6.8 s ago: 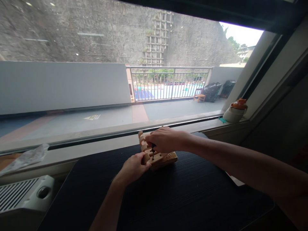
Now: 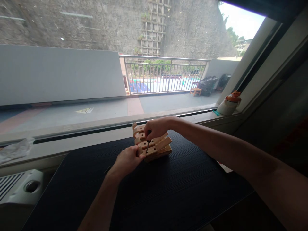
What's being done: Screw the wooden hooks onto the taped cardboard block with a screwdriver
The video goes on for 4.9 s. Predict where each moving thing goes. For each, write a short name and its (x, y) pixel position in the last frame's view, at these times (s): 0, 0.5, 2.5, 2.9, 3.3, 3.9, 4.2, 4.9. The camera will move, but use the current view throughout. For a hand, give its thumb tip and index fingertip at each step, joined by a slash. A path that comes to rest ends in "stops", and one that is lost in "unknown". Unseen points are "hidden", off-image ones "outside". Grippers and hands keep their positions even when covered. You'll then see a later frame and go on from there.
black-handled screwdriver: (149, 141) (147, 140) (158, 130) (158, 135) (151, 142) (147, 142) (146, 142) (146, 139)
left hand: (144, 155)/(140, 158) (144, 156)/(140, 159) (144, 152)/(142, 151) (145, 152)/(142, 150) (143, 153)/(140, 152) (144, 153)/(142, 152) (144, 154)/(141, 153) (141, 151)/(138, 149)
right hand: (150, 140)/(148, 140) (147, 139)/(145, 139) (154, 131)/(156, 133) (158, 140)/(155, 142) (152, 145)/(153, 147) (152, 144)/(149, 145) (151, 145)/(149, 144) (152, 139)/(151, 142)

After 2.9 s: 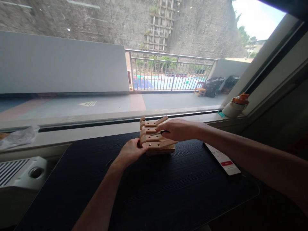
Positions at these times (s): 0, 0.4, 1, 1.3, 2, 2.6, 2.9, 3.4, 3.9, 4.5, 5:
black-handled screwdriver: (163, 132) (156, 138) (151, 138) (150, 137) (151, 135) (151, 135) (149, 136) (150, 137) (152, 134) (150, 135) (150, 135)
right hand: (163, 136)/(159, 138) (157, 141)/(157, 143) (156, 140)/(153, 141) (155, 141)/(153, 140) (157, 135)/(156, 138) (153, 139)/(149, 137) (150, 139)/(151, 138) (152, 136)/(152, 137) (155, 135)/(152, 136) (154, 135)/(152, 135) (149, 134)/(149, 133)

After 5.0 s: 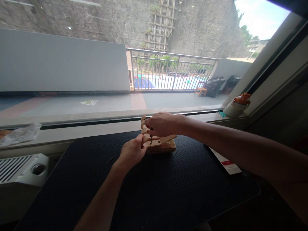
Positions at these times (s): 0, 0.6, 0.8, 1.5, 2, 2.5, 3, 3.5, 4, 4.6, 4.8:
right hand: (150, 132)/(150, 131) (151, 131)/(151, 130) (155, 133)/(152, 133) (153, 133)/(154, 134) (154, 134)/(151, 135) (154, 132)/(153, 131) (153, 133)/(152, 133) (154, 134)/(152, 135) (152, 133)/(149, 130) (152, 132)/(151, 130) (155, 134)/(156, 135)

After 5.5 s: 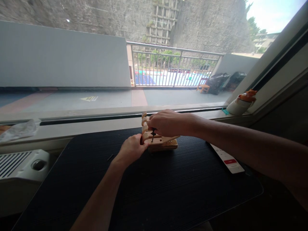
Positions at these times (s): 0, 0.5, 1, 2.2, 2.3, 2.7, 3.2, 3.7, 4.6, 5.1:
right hand: (159, 131)/(157, 131) (157, 131)/(152, 127) (153, 130)/(153, 127) (155, 130)/(159, 130) (156, 130)/(160, 130) (158, 129)/(157, 131) (155, 130)/(153, 127) (150, 128)/(154, 129) (153, 128)/(154, 127) (156, 131)/(160, 131)

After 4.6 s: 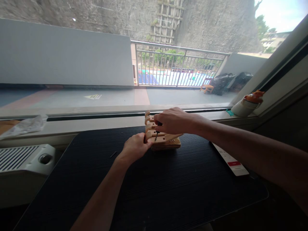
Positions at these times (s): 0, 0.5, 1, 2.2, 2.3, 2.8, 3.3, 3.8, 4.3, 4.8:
right hand: (156, 127)/(157, 126) (159, 130)/(163, 130) (159, 133)/(160, 132) (162, 131)/(159, 127) (162, 130)/(159, 128) (159, 128)/(161, 126) (158, 129)/(159, 129) (158, 130)/(159, 129) (154, 128)/(158, 128) (155, 129)/(158, 130)

